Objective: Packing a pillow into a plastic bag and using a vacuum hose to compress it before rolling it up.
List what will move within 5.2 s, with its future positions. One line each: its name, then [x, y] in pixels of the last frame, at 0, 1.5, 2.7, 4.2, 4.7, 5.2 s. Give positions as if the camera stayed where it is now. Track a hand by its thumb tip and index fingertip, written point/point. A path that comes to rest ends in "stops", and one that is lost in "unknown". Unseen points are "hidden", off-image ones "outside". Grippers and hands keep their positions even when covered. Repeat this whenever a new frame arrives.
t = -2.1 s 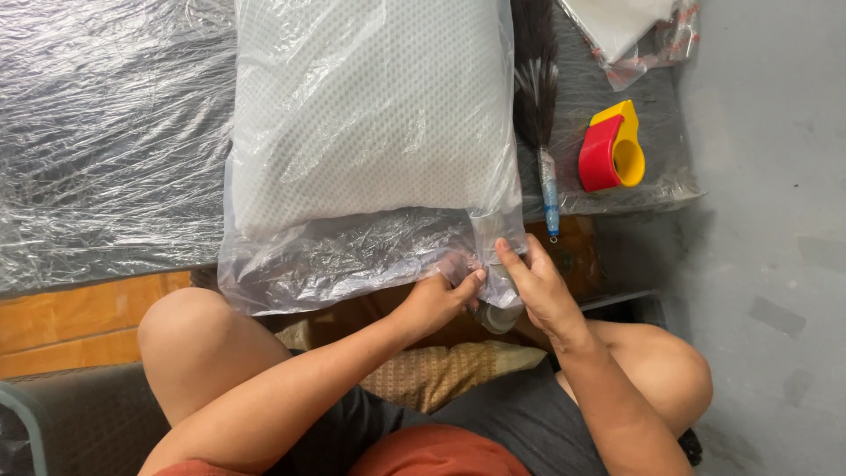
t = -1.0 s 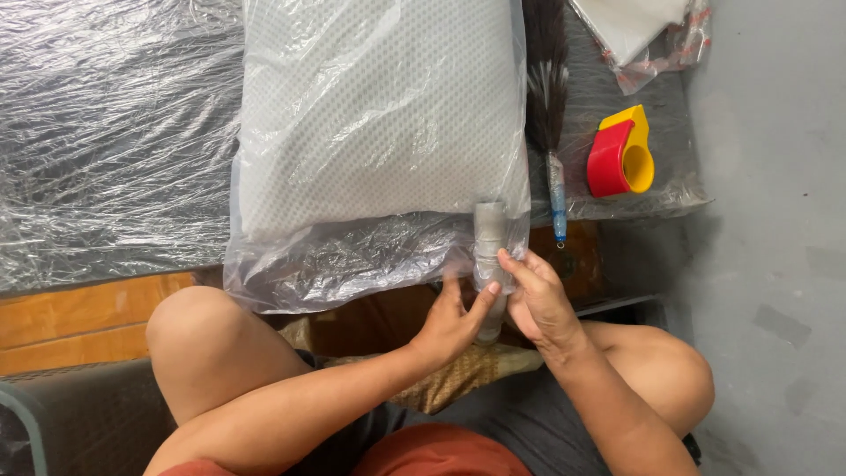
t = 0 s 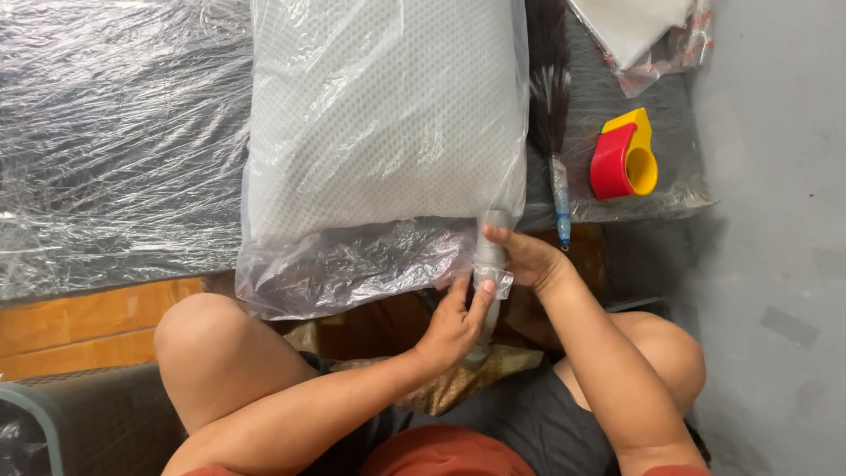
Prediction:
white pillow in clear plastic bag: [387, 116] [390, 100] [399, 98] [368, 159] [410, 85] [403, 83]
left hand: [493, 282]/[485, 265] [434, 226]/[450, 253] [504, 312]/[487, 303] outside unknown
right hand: [485, 233]/[458, 239] [461, 242]/[464, 257] [457, 232]/[474, 251] [478, 220]/[491, 226] [468, 236]/[488, 251] [461, 245]/[471, 244]

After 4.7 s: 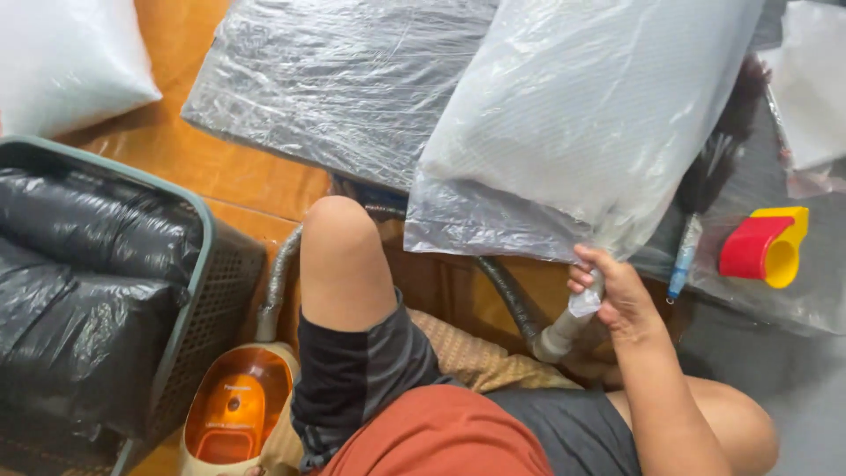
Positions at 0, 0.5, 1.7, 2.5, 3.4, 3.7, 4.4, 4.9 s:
white pillow in clear plastic bag: [595, 99] [590, 95] [595, 82] [592, 77] [586, 80] [588, 79] [582, 80] [581, 80]
right hand: [580, 248]/[593, 268] [570, 253]/[579, 256] [558, 257]/[570, 268] [552, 262]/[559, 269] [550, 263]/[557, 269] [550, 262]/[564, 272] [547, 264]/[558, 270] [547, 264]/[556, 270]

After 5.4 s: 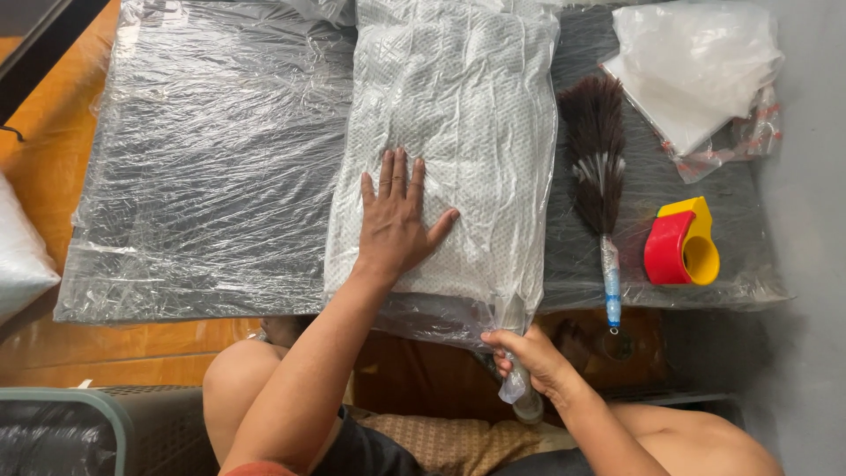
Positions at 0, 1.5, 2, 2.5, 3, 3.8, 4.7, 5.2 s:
left hand: [457, 212]/[418, 158] [457, 212]/[420, 160] [457, 212]/[420, 160] [458, 209]/[426, 172] [523, 145]/[484, 86] [524, 144]/[475, 85] [521, 147]/[471, 93] [524, 145]/[469, 97]
right hand: [484, 336]/[494, 337] [481, 339]/[486, 337] [481, 339]/[486, 342] [499, 341]/[512, 343] [492, 346]/[507, 354] [492, 352]/[507, 356] [490, 347]/[499, 352] [494, 347]/[504, 350]

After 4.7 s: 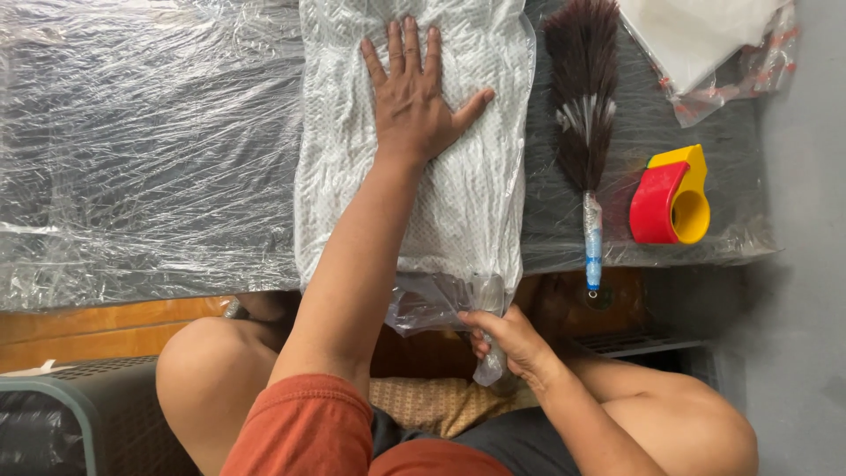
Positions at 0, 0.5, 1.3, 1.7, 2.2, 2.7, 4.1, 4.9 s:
white pillow in clear plastic bag: [414, 112] [414, 111] [422, 111] [420, 115] [421, 109] [429, 110] [392, 121] [401, 175]
vacuum hose with grey nozzle: [492, 338] [496, 340] [503, 355] [501, 355] [503, 354] stops
left hand: [492, 92]/[432, 24] [495, 90]/[431, 29] [490, 38]/outside [487, 41]/outside outside unknown
right hand: [461, 316]/[471, 320] [465, 317]/[475, 318] [468, 335]/[483, 340] [467, 335]/[486, 343] [467, 336]/[479, 339] [467, 335]/[485, 344] [468, 324]/[481, 328] [471, 323]/[483, 328]

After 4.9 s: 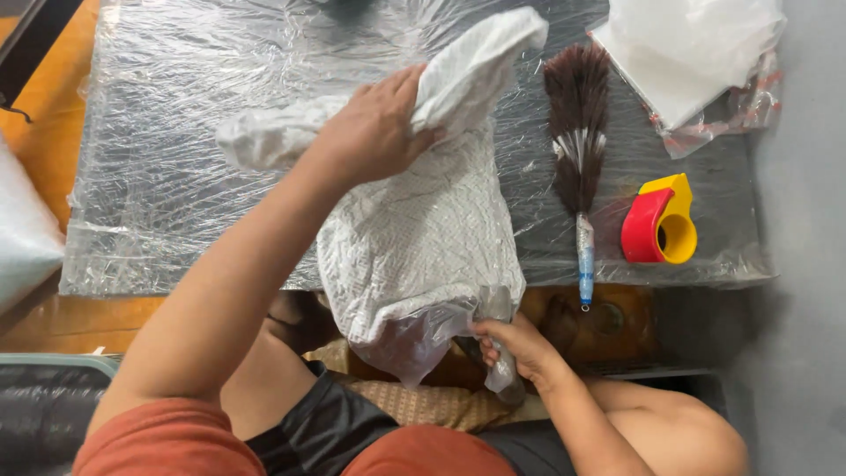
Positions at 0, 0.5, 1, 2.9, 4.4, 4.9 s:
left hand: [446, 135]/[427, 66] [405, 141]/[427, 94] [450, 128]/[426, 87] [496, 115]/[455, 110] [405, 151]/[357, 92] [409, 145]/[352, 114]
right hand: [471, 326]/[483, 331] [471, 328]/[483, 334] [468, 327]/[480, 332] [468, 341]/[479, 342] [469, 340]/[484, 346] [469, 343]/[484, 350]

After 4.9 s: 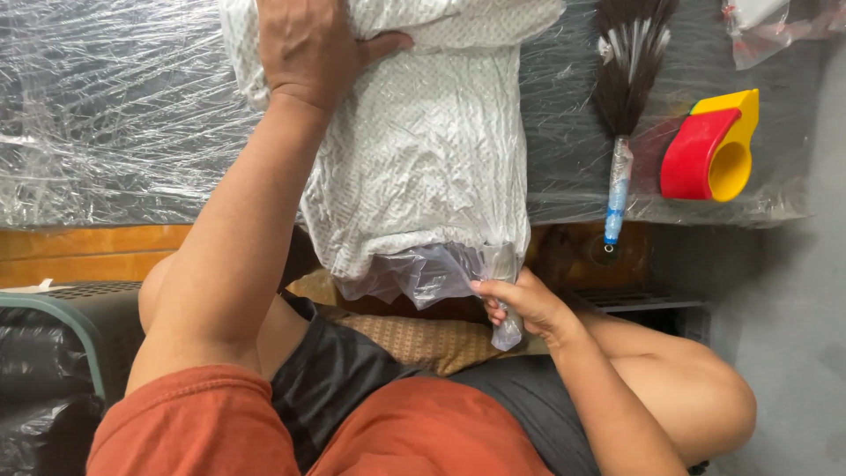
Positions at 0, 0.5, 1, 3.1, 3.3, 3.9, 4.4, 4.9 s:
white pillow in clear plastic bag: [410, 106] [414, 107] [412, 105] [419, 104] [415, 104] [402, 107] [403, 103] [416, 128]

